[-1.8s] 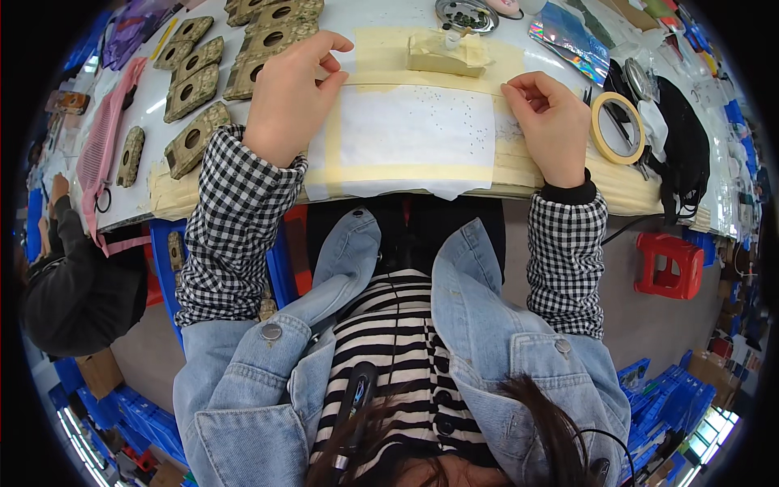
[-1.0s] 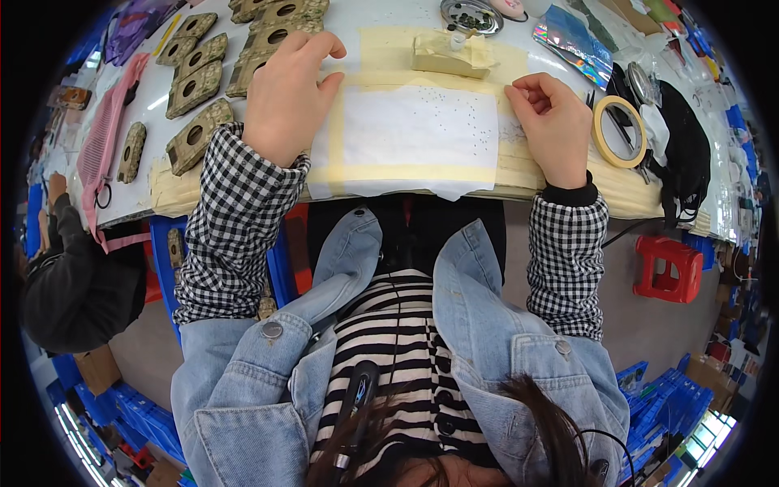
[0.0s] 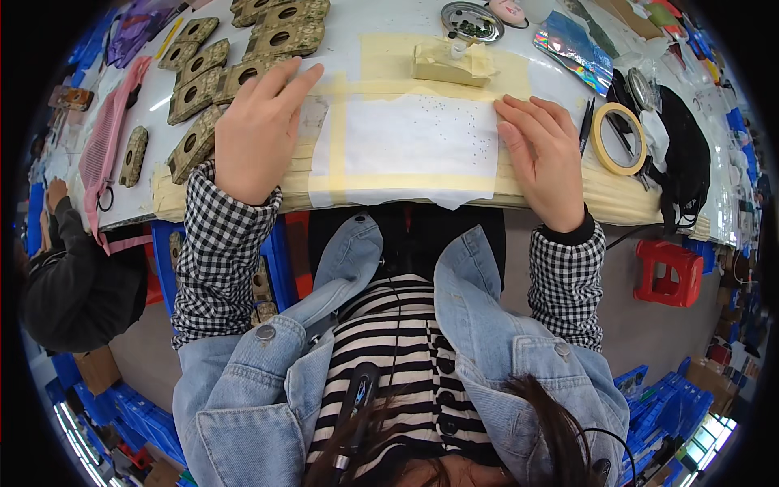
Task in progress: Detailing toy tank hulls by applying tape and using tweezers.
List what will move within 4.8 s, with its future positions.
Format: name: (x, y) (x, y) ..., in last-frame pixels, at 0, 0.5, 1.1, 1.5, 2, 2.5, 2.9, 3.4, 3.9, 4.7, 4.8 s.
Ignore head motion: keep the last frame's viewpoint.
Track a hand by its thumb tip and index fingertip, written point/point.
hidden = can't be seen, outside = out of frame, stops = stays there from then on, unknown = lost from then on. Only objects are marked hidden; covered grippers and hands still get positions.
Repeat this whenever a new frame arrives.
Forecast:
camouflage toy tank hull: (195, 144) (195, 144) (195, 144) (195, 144) (195, 144) (195, 144) (195, 144) (195, 144) (193, 149) (234, 139) (367, 153)
black tweezers: (585, 125) (585, 125) (585, 125) (585, 125) (585, 125) (585, 125) (585, 125) (612, 137) (661, 187) (590, 144) (587, 135)
left hand: (308, 97)/(316, 73) (346, 138)/(332, 85) (379, 166)/(370, 90) (405, 163)/(394, 104) (387, 145)/(361, 87) (351, 135)/(312, 90) (375, 206)/(355, 137) (394, 242)/(380, 166) (191, 172)/(159, 153) (232, 207)/(219, 123) (352, 220)/(336, 113)
right hand: (503, 128)/(506, 106) (509, 143)/(522, 104) (486, 145)/(499, 101) (476, 145)/(491, 104) (531, 142)/(540, 109) (615, 164)/(623, 147) (601, 162)/(588, 126) (596, 137)/(605, 126) (709, 224)/(669, 133) (584, 151)/(566, 128) (578, 158)/(550, 138)

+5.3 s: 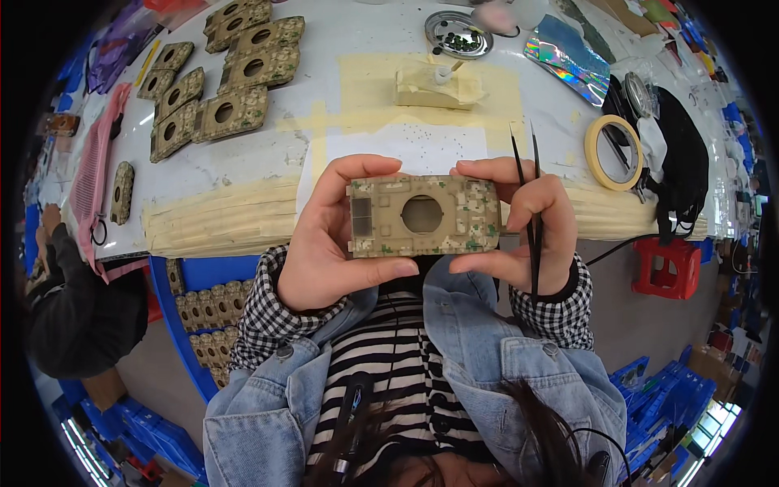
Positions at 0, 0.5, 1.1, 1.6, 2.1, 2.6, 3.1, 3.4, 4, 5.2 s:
camouflage toy tank hull: (424, 215) (390, 180) (294, 119) (341, 140) (367, 152) (395, 161) (394, 162) (394, 161) (363, 165) hidden
black tweezers: (532, 217) (516, 223) (565, 133) (510, 104) (535, 110) (515, 174) (511, 174) (508, 170) (527, 110) (543, 140)
thin wooden-handled glue applicator: (455, 67) (455, 67) (455, 67) (457, 66) (464, 62) (434, 137) (429, 137) (426, 136) (468, 59) (456, 71)
left hand: (410, 270)/(393, 166) (356, 201)/(395, 136) (226, 124)/(321, 70) (286, 128)/(367, 98) (303, 137)/(388, 116) (335, 144)/(410, 128) (336, 142)/(411, 128) (335, 142)/(409, 126) (304, 148)/(386, 122) unknown
right hand: (455, 269)/(511, 219) (423, 257)/(493, 206) (523, 85)/(528, 80) (464, 74)/(474, 60) (480, 66)/(491, 54) (442, 138)/(441, 122) (439, 133)/(437, 122) (437, 129)/(434, 120) (484, 55)/(496, 52) (509, 130)/(494, 127)

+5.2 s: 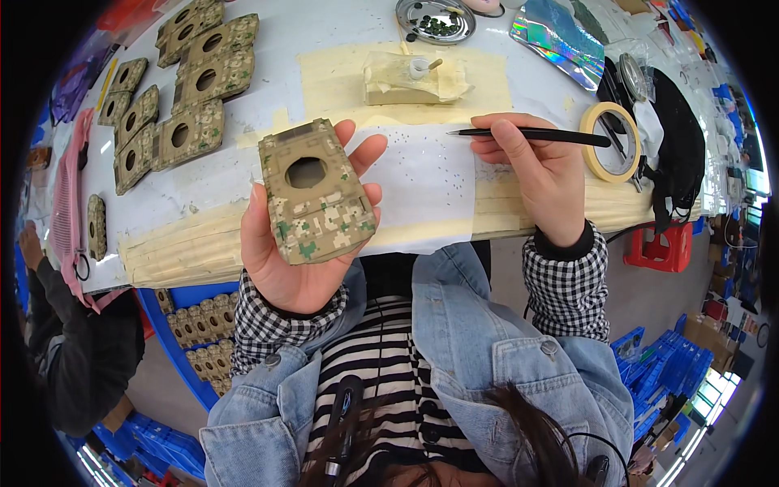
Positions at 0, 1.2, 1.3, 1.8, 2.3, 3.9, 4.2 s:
camouflage toy tank hull: hidden (318, 190) (319, 190) (361, 189) (367, 194) hidden (367, 200)
black tweezers: (536, 134) (535, 134) (535, 134) (559, 173) (528, 200) (521, 209) (520, 209)
right hand: (498, 125)/(480, 121) (499, 124)/(479, 121) (500, 124)/(479, 121) (549, 159)/(474, 145) (428, 216)/(404, 196) (416, 226)/(403, 205) (415, 224)/(405, 207)

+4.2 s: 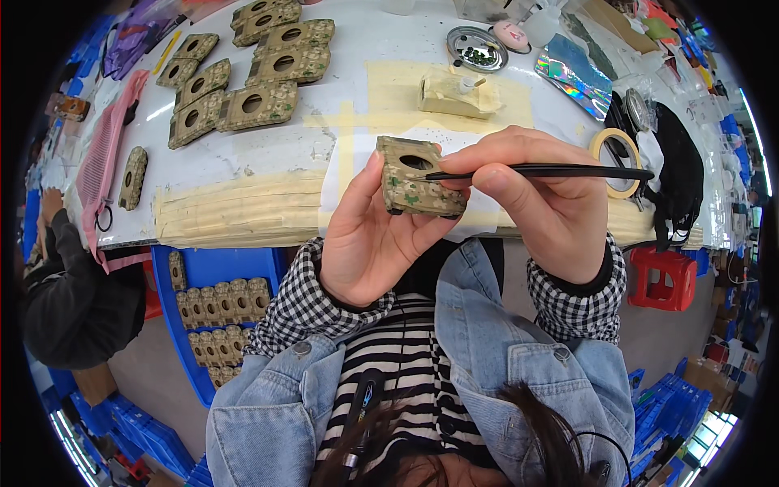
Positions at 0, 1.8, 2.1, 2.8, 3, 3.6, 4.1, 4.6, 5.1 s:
camouflage toy tank hull: (420, 177) (419, 177) (419, 177) (419, 177) (418, 177) (413, 174) (399, 169) stops
black tweezers: (543, 170) (539, 168) (539, 168) (538, 168) (538, 168) (599, 187) (591, 291) (569, 370) (565, 270)
right hand: (469, 177)/(462, 166) (467, 177)/(459, 167) (467, 177)/(459, 167) (467, 177)/(458, 167) (467, 177)/(459, 167) (605, 181)/(527, 164) outside outside (658, 400)/(574, 376)

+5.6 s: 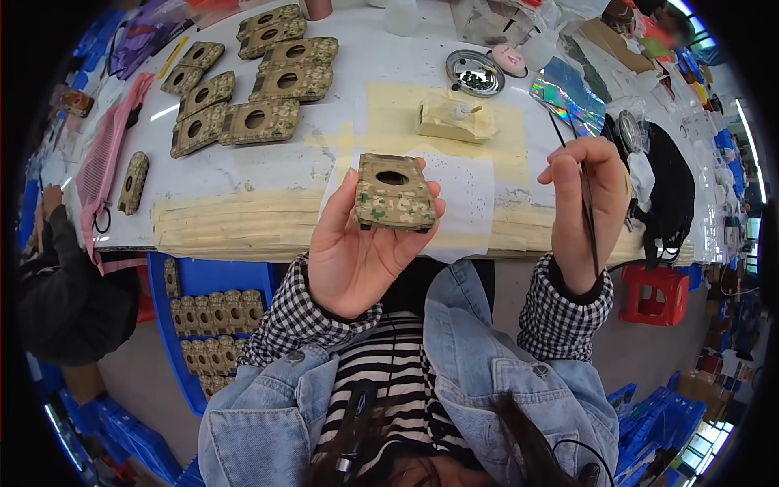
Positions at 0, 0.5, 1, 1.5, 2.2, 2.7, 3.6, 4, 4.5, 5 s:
camouflage toy tank hull: (394, 191) (397, 191) (400, 192) (405, 197) (400, 196) (386, 197) (420, 222) (420, 221) (420, 222) (421, 208)
black tweezers: (584, 195) (512, 140) (534, 203) (512, 195) (555, 159) (537, 150) (552, 203) (551, 203) (560, 201) (573, 199)
thin wooden-handled glue applicator: (476, 108) (472, 108) (473, 178) (453, 177) (491, 118) (476, 109) stops
right hand: (556, 156)/(560, 155) (478, 114)/(487, 106) (475, 172)/(476, 160) (455, 172)/(456, 166) (512, 105)/(515, 104) (510, 113)/(515, 90) (525, 195)/(511, 193) (528, 193)/(510, 192) unknown

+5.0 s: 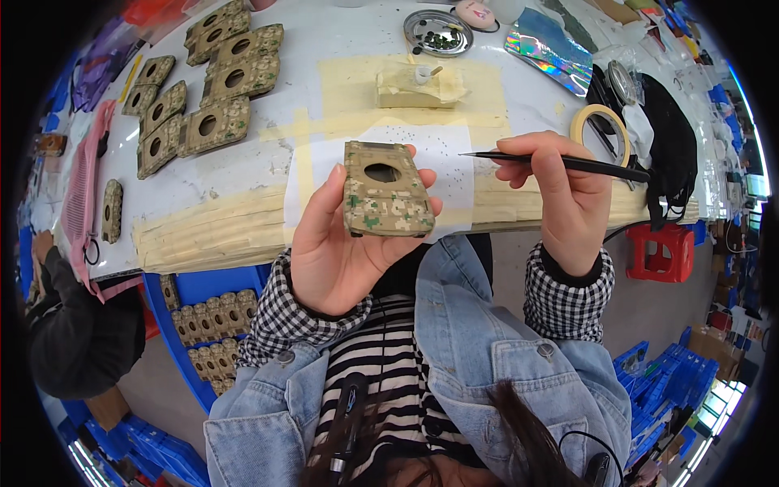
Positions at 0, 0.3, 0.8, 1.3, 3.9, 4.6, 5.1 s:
black tweezers: (560, 162) (534, 188) (522, 197) (521, 196) (512, 190) (511, 185) (521, 174)
right hand: (536, 150)/(504, 146) (479, 194)/(452, 174) (455, 204)/(436, 183) (450, 206)/(435, 184) (442, 201)/(427, 179) (453, 190)/(429, 171) (475, 171)/(441, 160)

